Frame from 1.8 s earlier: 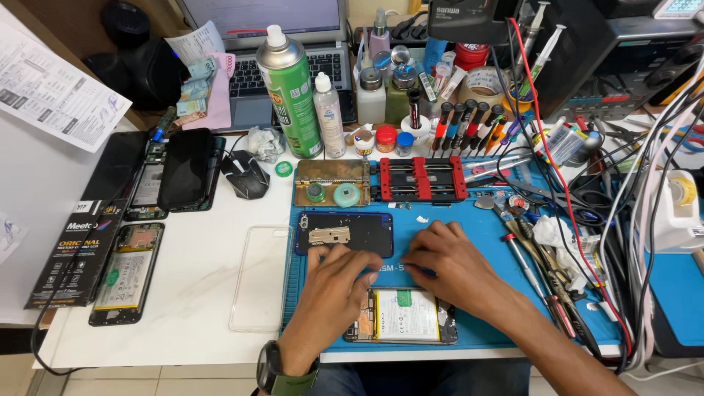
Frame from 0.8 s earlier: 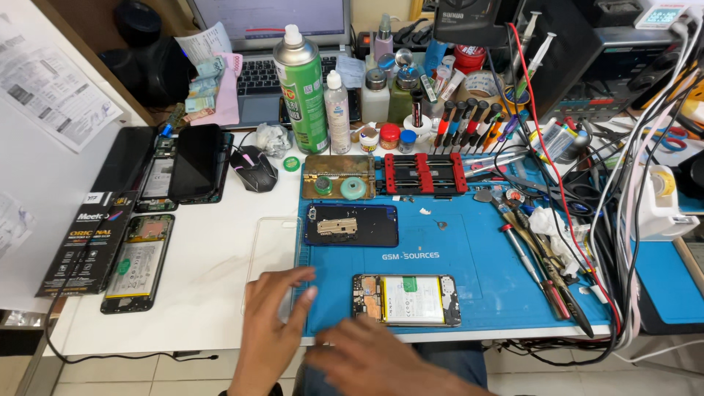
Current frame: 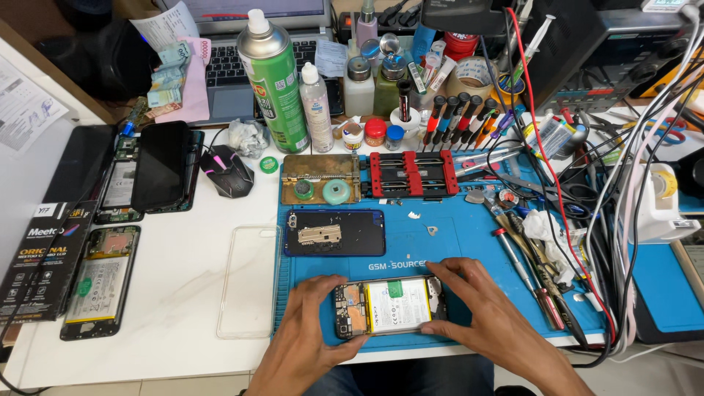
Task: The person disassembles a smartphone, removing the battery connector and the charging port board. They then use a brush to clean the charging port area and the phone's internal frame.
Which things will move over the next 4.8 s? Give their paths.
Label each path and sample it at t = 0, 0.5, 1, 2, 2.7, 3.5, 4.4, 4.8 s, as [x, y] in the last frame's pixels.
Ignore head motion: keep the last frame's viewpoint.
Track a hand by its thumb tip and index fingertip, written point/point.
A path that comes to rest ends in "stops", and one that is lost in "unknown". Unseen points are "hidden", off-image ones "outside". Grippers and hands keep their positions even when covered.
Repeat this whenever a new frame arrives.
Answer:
small black loudspeaker module: [437, 297] [431, 295] [434, 296] [434, 296] [434, 296] [434, 298] [436, 308] [419, 315]
left hand: [364, 345]/[343, 284] [365, 345]/[342, 280] [441, 336]/[430, 277] [448, 322]/[426, 267] [444, 330]/[426, 269] [438, 333]/[427, 268] [432, 356]/[428, 273] [407, 343]/[415, 269]
right hand: [429, 333]/[426, 268] [439, 318]/[434, 272] [474, 319]/[458, 277] [477, 274]/[457, 252] [482, 270]/[461, 251] [480, 272]/[461, 255] [430, 342]/[421, 282] [422, 349]/[413, 294]

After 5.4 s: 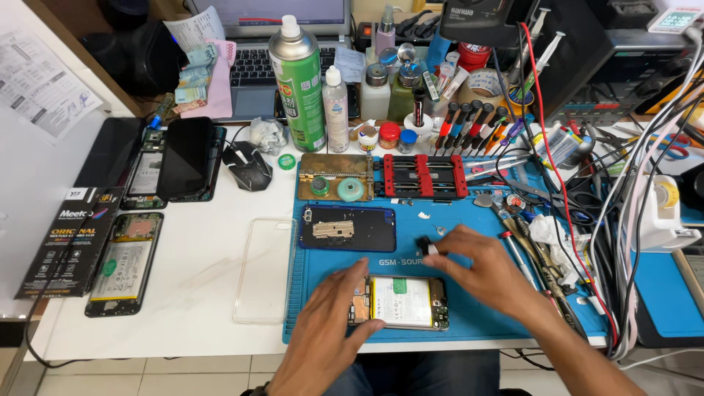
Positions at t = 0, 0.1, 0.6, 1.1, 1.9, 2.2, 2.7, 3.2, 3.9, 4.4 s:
opened Oppo smartphone with exposed battery: [398, 303] [395, 303] [395, 303] [393, 301] [387, 273] [390, 283] [390, 288] stops
small black loudspeaker module: [426, 246] [404, 224] [352, 259] [345, 253] stops
small green charging port board: [440, 316] [441, 317] [441, 317] [418, 321] [385, 327] [384, 336] [384, 343] stops
left hand: [382, 327]/[364, 267] [364, 325]/[342, 266] [357, 339]/[336, 269] [355, 330]/[355, 274] [365, 271]/[372, 248] [372, 280]/[381, 255] [372, 283]/[373, 262] [368, 281]/[364, 265] [368, 285]/[366, 266] [372, 283]/[375, 259]
right hand: [430, 271]/[430, 261] [411, 247]/[412, 236] [369, 262]/[364, 253] [405, 326]/[396, 278] [389, 327]/[398, 283] [428, 272]/[436, 233] [410, 274]/[412, 233] [405, 272]/[403, 223] [406, 281]/[405, 251] [404, 275]/[403, 241]

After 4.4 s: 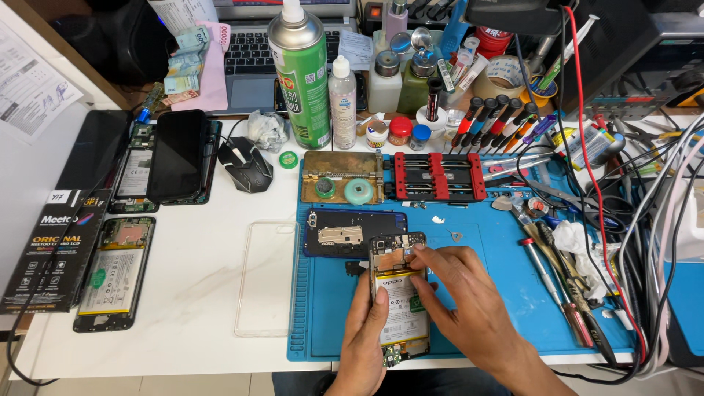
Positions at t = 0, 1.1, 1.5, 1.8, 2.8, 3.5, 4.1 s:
opened Oppo smartphone with exposed battery: [399, 298] [404, 305] [399, 317] [403, 321] [388, 324] stops
black toothbrush: [576, 298] [576, 298] [576, 298] [576, 298] [562, 268] [484, 296] [476, 294]
small green charging port board: [392, 354] [398, 361] [394, 375] [397, 379] [384, 385] [382, 382] [380, 379]
left hand: [383, 295]/[385, 265] [392, 301]/[399, 268] [388, 290]/[388, 259] [402, 301]/[397, 271] [400, 303]/[377, 287] [403, 306]/[386, 265] [401, 304]/[384, 265]
right hand: [419, 287]/[418, 252] [410, 297]/[407, 250] [414, 306]/[412, 275] [421, 317]/[411, 303] [555, 278]/[572, 265] [471, 306]/[476, 295] [468, 294]/[469, 296]

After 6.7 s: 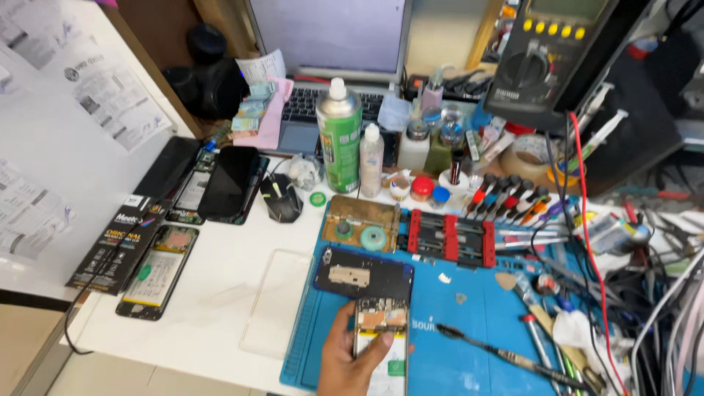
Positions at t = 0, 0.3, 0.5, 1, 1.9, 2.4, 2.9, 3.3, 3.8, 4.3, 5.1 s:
opened Oppo smartphone with exposed battery: [381, 354] [384, 366] [388, 373] [380, 382] [403, 330] [400, 327] [400, 324] [398, 326] [397, 327] [399, 329] [392, 336]
small green charging port board: hidden outside outside outside [392, 391] [386, 385] [386, 380] [385, 381] [379, 377] [377, 381] [377, 372]
left hand: [391, 338]/[370, 310] [396, 348]/[383, 311] [400, 355]/[388, 307] [382, 358]/[375, 311] outside/[372, 313] outside/[368, 315] outside/[359, 325] [374, 370]/[377, 355] [375, 383]/[378, 374] [370, 395]/[372, 385] [361, 370]/[368, 366]

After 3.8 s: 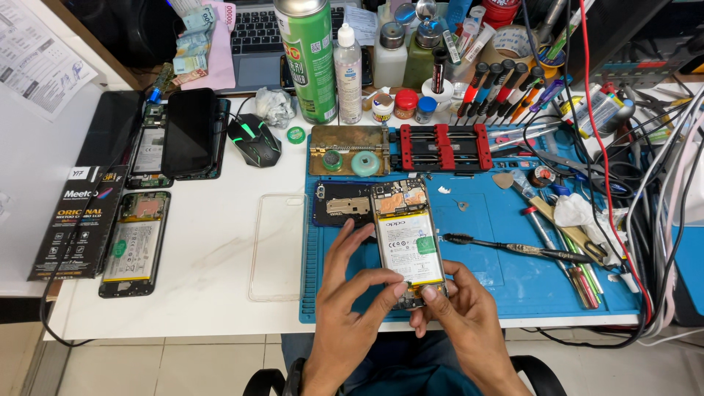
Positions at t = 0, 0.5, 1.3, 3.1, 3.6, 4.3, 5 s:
opened Oppo smartphone with exposed battery: [407, 243] [410, 246] [403, 254] [385, 290] stops
small green charging port board: [401, 290] [401, 294] [398, 287] [434, 311] stops
left hand: [401, 294]/[402, 286] [398, 306]/[398, 297] [384, 287]/[389, 282] [424, 388]/[422, 377] [426, 308]/[423, 303] [428, 311]/[420, 312] [424, 305]/[417, 312]
right hand: [427, 294]/[421, 272] [429, 297]/[423, 274] [424, 299]/[419, 278] [444, 288]/[432, 276] [434, 339]/[435, 307] stops

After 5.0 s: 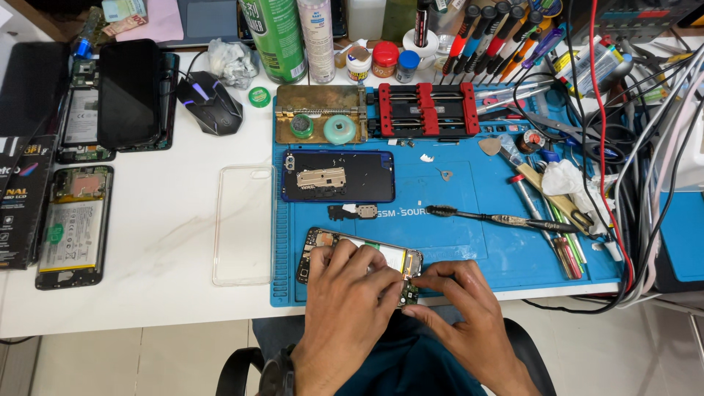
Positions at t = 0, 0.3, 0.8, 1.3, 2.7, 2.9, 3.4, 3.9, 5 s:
small green charging port board: [409, 293] [410, 293] [413, 291] [408, 293] [435, 286] [426, 291] [413, 279] [410, 278] [401, 222]
left hand: [402, 284]/[396, 291] [405, 289]/[395, 293] [406, 290]/[396, 292] [403, 304]/[400, 293] [411, 298]/[405, 295] [418, 303]/[419, 267] [404, 290]/[406, 272] [395, 288]/[401, 268] [349, 333]/[361, 319]
right hand: [408, 317]/[413, 286] [408, 318]/[413, 287] [410, 318]/[415, 289] [408, 319]/[414, 288] [434, 316]/[435, 281] [425, 323]/[429, 287] [412, 311]/[420, 276] [410, 307]/[417, 274] [388, 321]/[403, 248]

